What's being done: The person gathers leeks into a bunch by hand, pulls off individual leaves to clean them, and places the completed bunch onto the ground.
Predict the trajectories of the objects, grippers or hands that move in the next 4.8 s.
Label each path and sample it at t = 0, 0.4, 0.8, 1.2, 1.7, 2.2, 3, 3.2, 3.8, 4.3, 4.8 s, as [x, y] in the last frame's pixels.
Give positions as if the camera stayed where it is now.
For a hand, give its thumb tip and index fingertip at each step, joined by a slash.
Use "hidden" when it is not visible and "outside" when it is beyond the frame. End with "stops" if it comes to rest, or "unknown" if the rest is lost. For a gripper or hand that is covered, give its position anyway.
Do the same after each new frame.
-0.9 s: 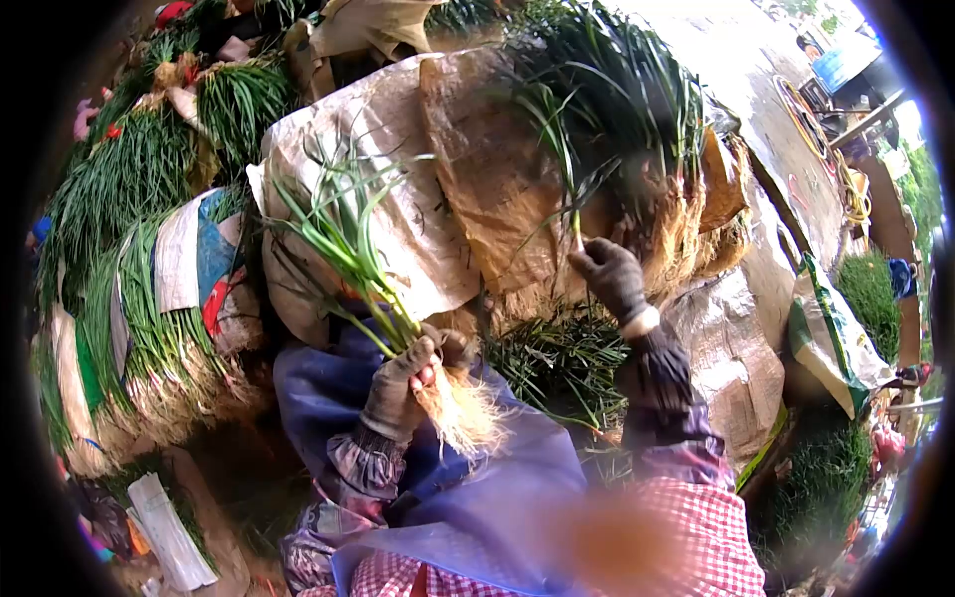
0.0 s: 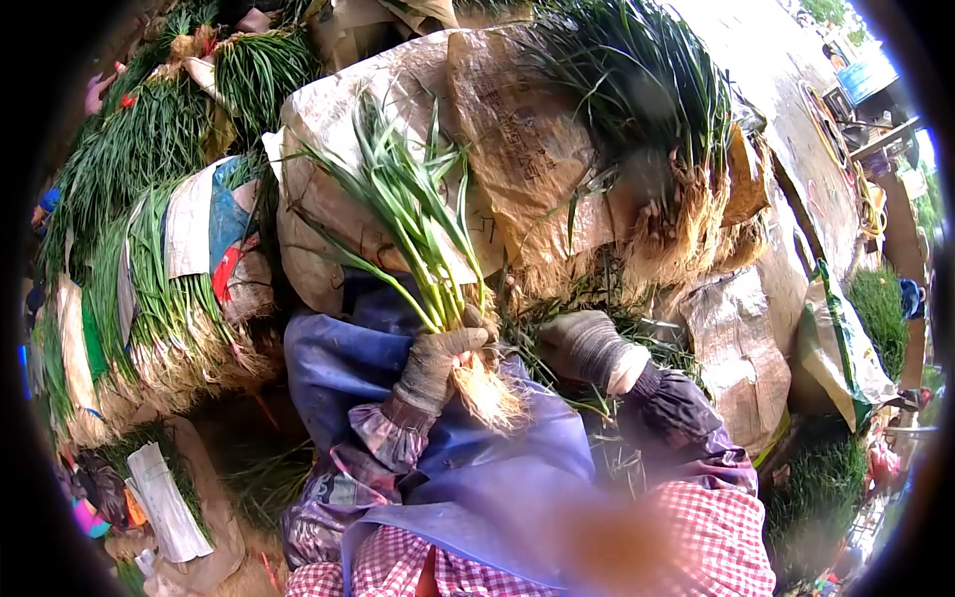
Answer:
bunch of leeks: [433, 272] [430, 275] [434, 274] [437, 271] [435, 240] [445, 239] [451, 245] [447, 248] [446, 252] [435, 222] [455, 243]
single leek: hidden hidden hidden hidden [689, 132] [637, 137] [481, 219] hidden hidden hidden hidden
long green leek leaf: hidden hidden hidden hidden hidden hidden hidden [470, 205] [576, 217] hidden hidden
left hand: [479, 332]/[478, 318] [470, 342]/[480, 337] [471, 350]/[479, 348] [464, 350]/[475, 348] [479, 320]/[489, 328] [494, 297]/[498, 290] [493, 296]/[496, 316] [496, 303]/[500, 305] [478, 300]/[490, 302] [495, 304]/[499, 311] [480, 321]/[495, 325]
right hand: [538, 346]/[548, 342] [532, 298]/[533, 289] [475, 249]/[482, 242] [569, 213]/[569, 219] [684, 169]/[692, 172] [598, 190]/[606, 201] [515, 281]/[519, 276] [491, 256]/[504, 245] [563, 299]/[551, 302] [514, 284]/[516, 287] [641, 264]/[637, 249]

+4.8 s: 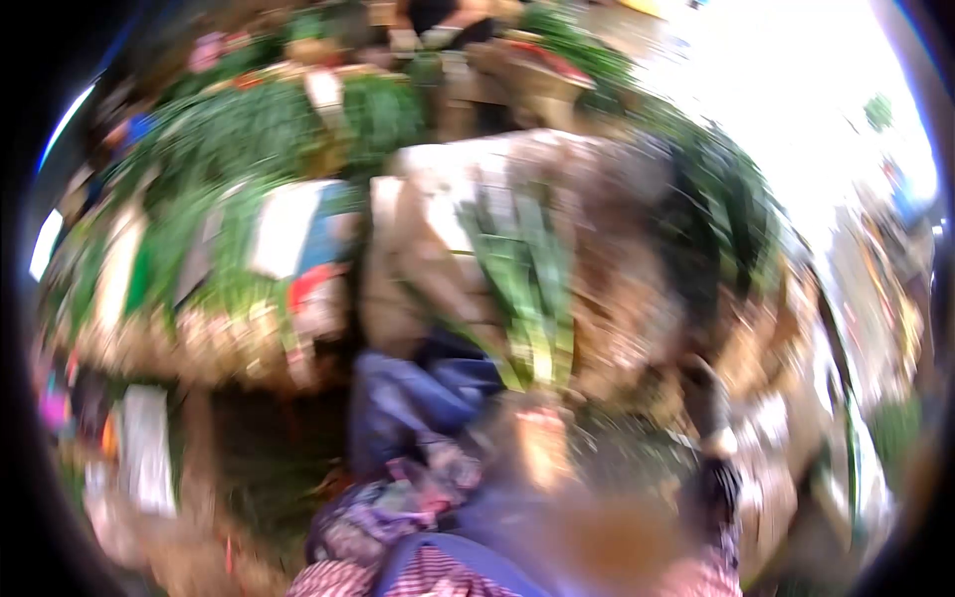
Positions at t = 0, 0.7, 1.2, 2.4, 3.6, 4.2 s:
single leek: hidden [698, 242] [566, 324] hidden hidden hidden
left hand: [539, 400]/[549, 405] [537, 393]/[536, 413] [541, 394]/[548, 395] [531, 403]/[549, 397] [534, 399]/[529, 414] [527, 395]/[526, 407]
right hand: [678, 379]/[677, 366] [687, 281]/[685, 283] [611, 345]/[611, 342] [613, 390]/[611, 393] [544, 376]/[552, 373] [549, 350]/[545, 349]

